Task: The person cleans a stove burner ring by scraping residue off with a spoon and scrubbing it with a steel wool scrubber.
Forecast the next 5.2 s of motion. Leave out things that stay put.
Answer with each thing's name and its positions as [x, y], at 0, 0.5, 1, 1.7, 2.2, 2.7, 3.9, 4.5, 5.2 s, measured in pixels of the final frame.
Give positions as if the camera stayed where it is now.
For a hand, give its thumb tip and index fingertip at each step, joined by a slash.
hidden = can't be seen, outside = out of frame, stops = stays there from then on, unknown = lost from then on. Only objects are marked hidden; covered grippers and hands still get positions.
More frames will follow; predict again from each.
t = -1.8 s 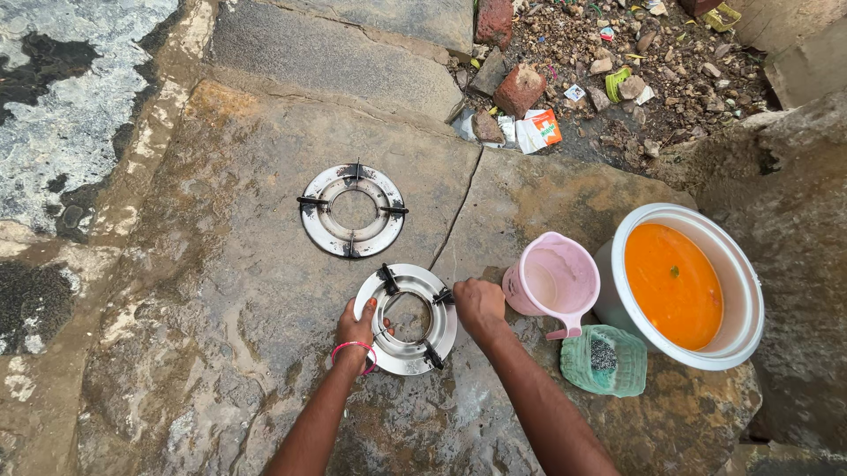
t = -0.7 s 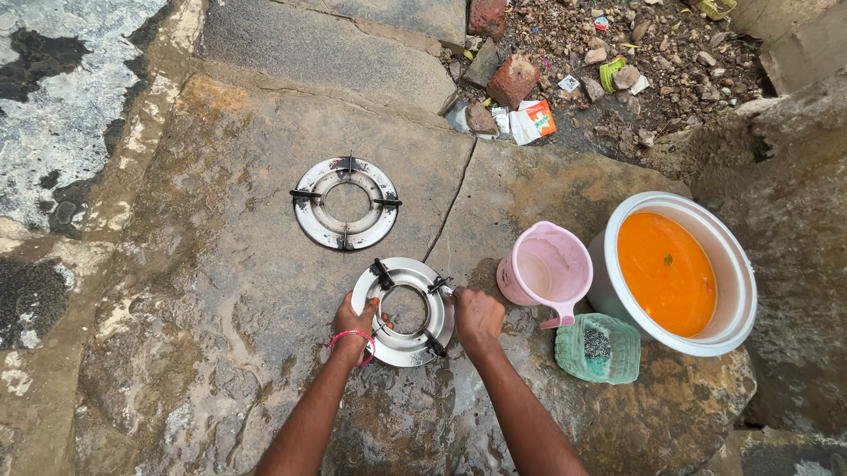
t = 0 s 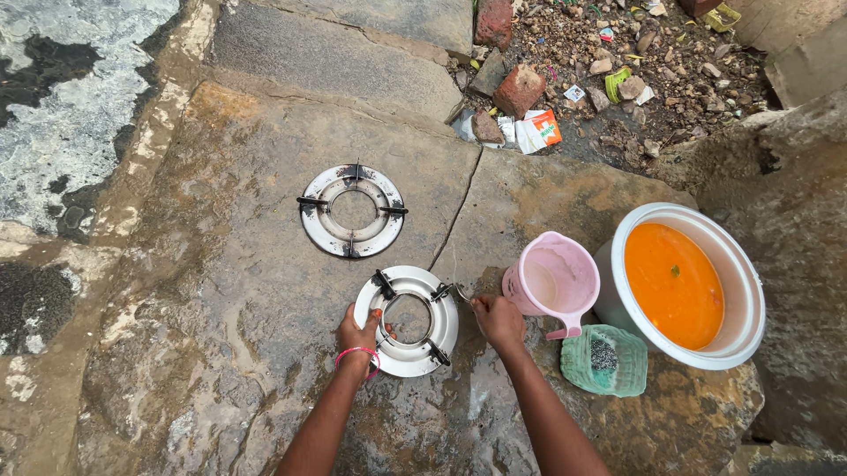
metal spoon: [470, 300] [450, 297] [451, 295] [453, 293] [457, 299] [453, 288] [467, 305] [459, 303] [457, 292]
right hand: [473, 302]/[476, 302] [465, 301]/[462, 302] [465, 302]/[465, 301] [453, 294]/[461, 298] [466, 309]/[463, 305] [471, 298]/[461, 292] [474, 318]/[474, 313] [469, 314]/[463, 295] [477, 325]/[457, 288]

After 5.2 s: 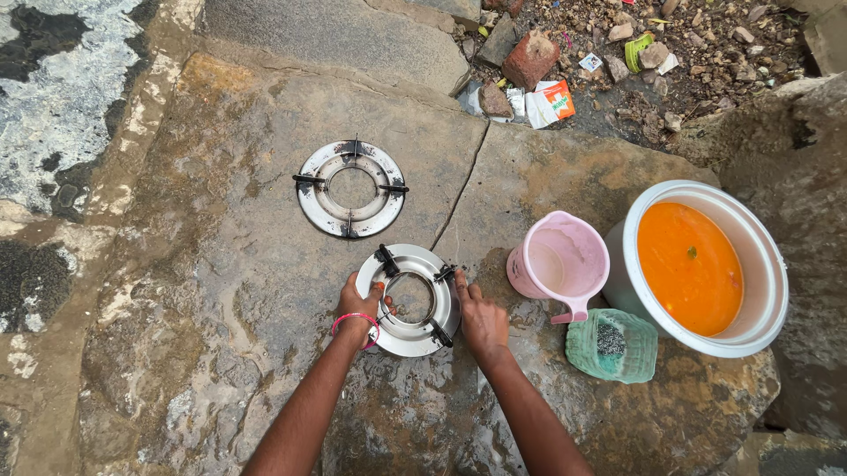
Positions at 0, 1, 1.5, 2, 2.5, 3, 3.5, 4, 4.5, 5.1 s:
right hand: [480, 310]/[460, 272] [462, 295]/[468, 277] [461, 286]/[465, 303] [462, 283]/[459, 298] [460, 277]/[467, 292] [467, 285]/[464, 306] [460, 279]/[460, 301] [452, 273]/[459, 291] [468, 279]/[478, 294] [454, 280]/[456, 304]

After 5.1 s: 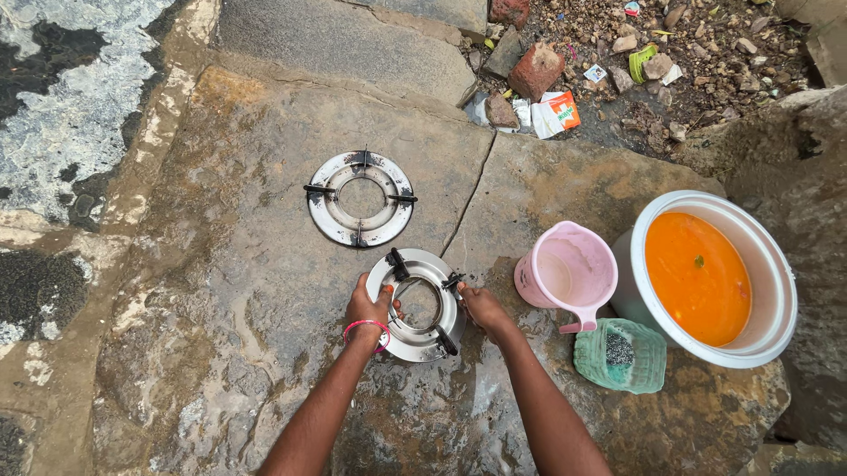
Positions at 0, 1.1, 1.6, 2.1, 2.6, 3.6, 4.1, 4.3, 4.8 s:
metal spoon: [459, 290] [468, 286] [492, 308] [496, 329] [496, 329] [496, 329] [489, 323] [491, 332] [495, 340]
pink plastic mug: [568, 268] [568, 268] [568, 268] [564, 270] [562, 369] [573, 273] stops
left hand: [392, 288]/[382, 278] [395, 286]/[387, 276] [389, 289]/[368, 281] [398, 287]/[407, 259] [450, 283]/[456, 275] [413, 269]/[427, 238] [429, 272]/[438, 253] [446, 268]/[459, 255] [478, 329]/[434, 282]
right hand: [462, 287]/[464, 311] [470, 285]/[481, 295] [494, 319]/[501, 312] [537, 311]/[547, 275] [560, 373]/[569, 366] [541, 321]/[545, 301] [494, 350]/[494, 321] [494, 351]/[496, 325] [495, 347]/[497, 348]

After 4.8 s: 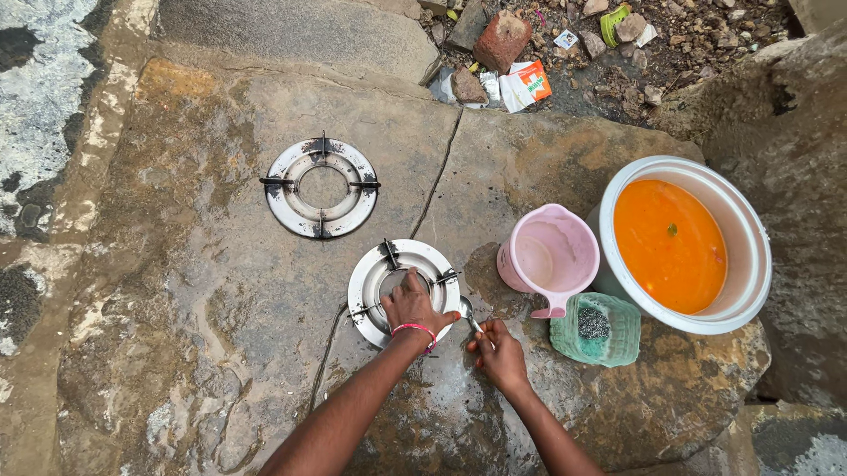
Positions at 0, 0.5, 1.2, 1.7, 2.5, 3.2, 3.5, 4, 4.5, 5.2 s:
steel burner ring with black prongs: [404, 295] [410, 280] [416, 250] [427, 254] [431, 258] [431, 259] [418, 254] stops
metal spoon: [476, 325] [499, 319] [468, 311] [463, 308] [442, 314] [436, 312] [442, 301] [481, 309] [474, 308] [481, 289]
left hand: [457, 316]/[410, 271] [426, 339]/[432, 273] [407, 291]/[430, 269] [407, 290]/[428, 281] [408, 292]/[428, 287] [411, 295]/[428, 288] [410, 292]/[424, 285] [407, 294]/[426, 283] stops
right hand: [476, 333]/[478, 334] [505, 333]/[499, 326] [473, 317]/[475, 322] [467, 313]/[468, 319] [442, 310]/[453, 319] [433, 317]/[448, 328] [439, 306]/[452, 312] [443, 290]/[454, 297] [441, 291]/[448, 301] [481, 292]/[488, 279]

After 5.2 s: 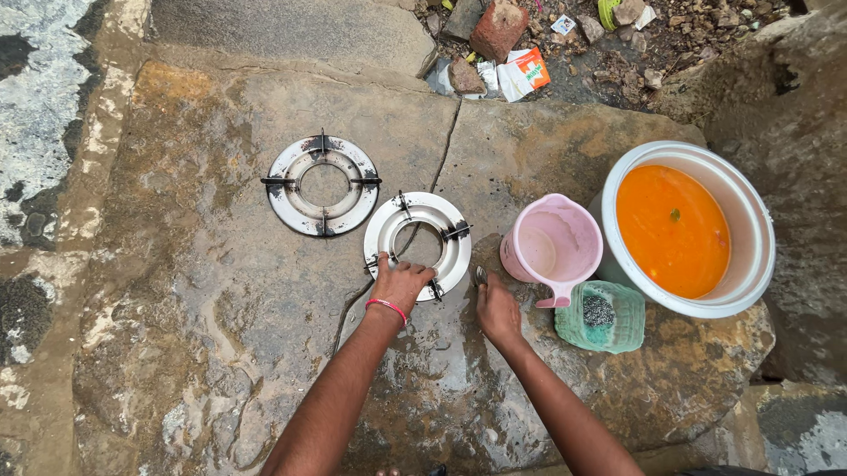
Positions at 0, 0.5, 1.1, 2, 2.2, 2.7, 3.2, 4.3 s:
steel burner ring with black prongs: [417, 245] [406, 250] [406, 249] [403, 261] [401, 277] [405, 298] [398, 305] [400, 319]
metal spoon: [482, 280] [493, 287] [493, 287] [493, 287] [493, 287] [494, 285] [471, 295] [438, 280]
steel wool scrubber: [597, 311] [595, 304] [627, 302] [600, 299] [599, 299] [595, 307] stops
left hand: [407, 290]/[429, 273] [398, 297]/[428, 262] [399, 284]/[386, 244] [374, 264]/[366, 249] [371, 271]/[366, 255] [383, 273]/[380, 269] [377, 283]/[368, 273] [372, 298]/[365, 286]
right hand: [481, 283]/[488, 270] [606, 304]/[604, 300] [609, 298]/[623, 298] [506, 327]/[507, 318] [600, 309]/[600, 329] [498, 301]/[504, 291] [483, 306]/[478, 302] [431, 280]/[442, 285]

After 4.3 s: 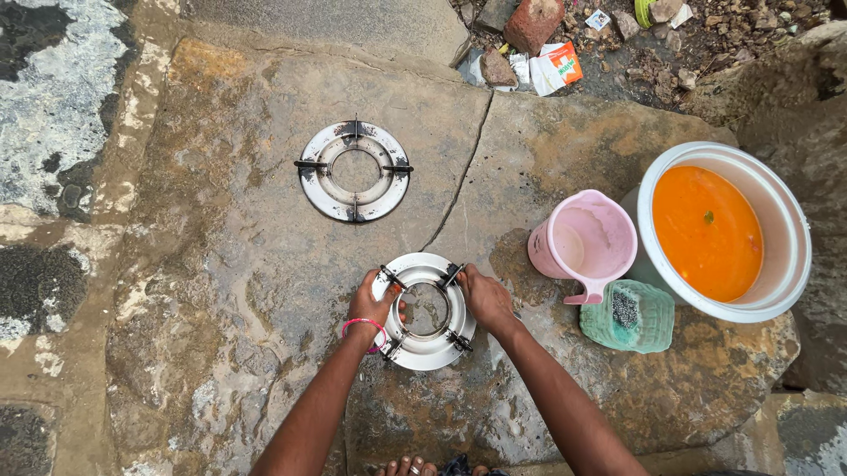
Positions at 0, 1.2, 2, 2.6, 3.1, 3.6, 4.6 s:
steel burner ring with black prongs: [423, 311] [423, 311] [423, 310] [432, 268] [439, 270] [439, 263] [447, 265]
metal spoon: [463, 275] [473, 292] [470, 280] [520, 289] [495, 283] [469, 250] [489, 266]
left hand: [397, 289]/[391, 276] [397, 286]/[389, 272] [396, 287]/[389, 275] [424, 248]/[424, 227] [433, 255]/[438, 225] [436, 249]/[442, 219] [444, 251]/[456, 223]
right hand: [458, 275]/[468, 281] [463, 272]/[462, 281] [472, 279]/[479, 277] [526, 292]/[518, 302] [507, 299]/[501, 272] [479, 261]/[474, 244] [492, 280]/[491, 254]

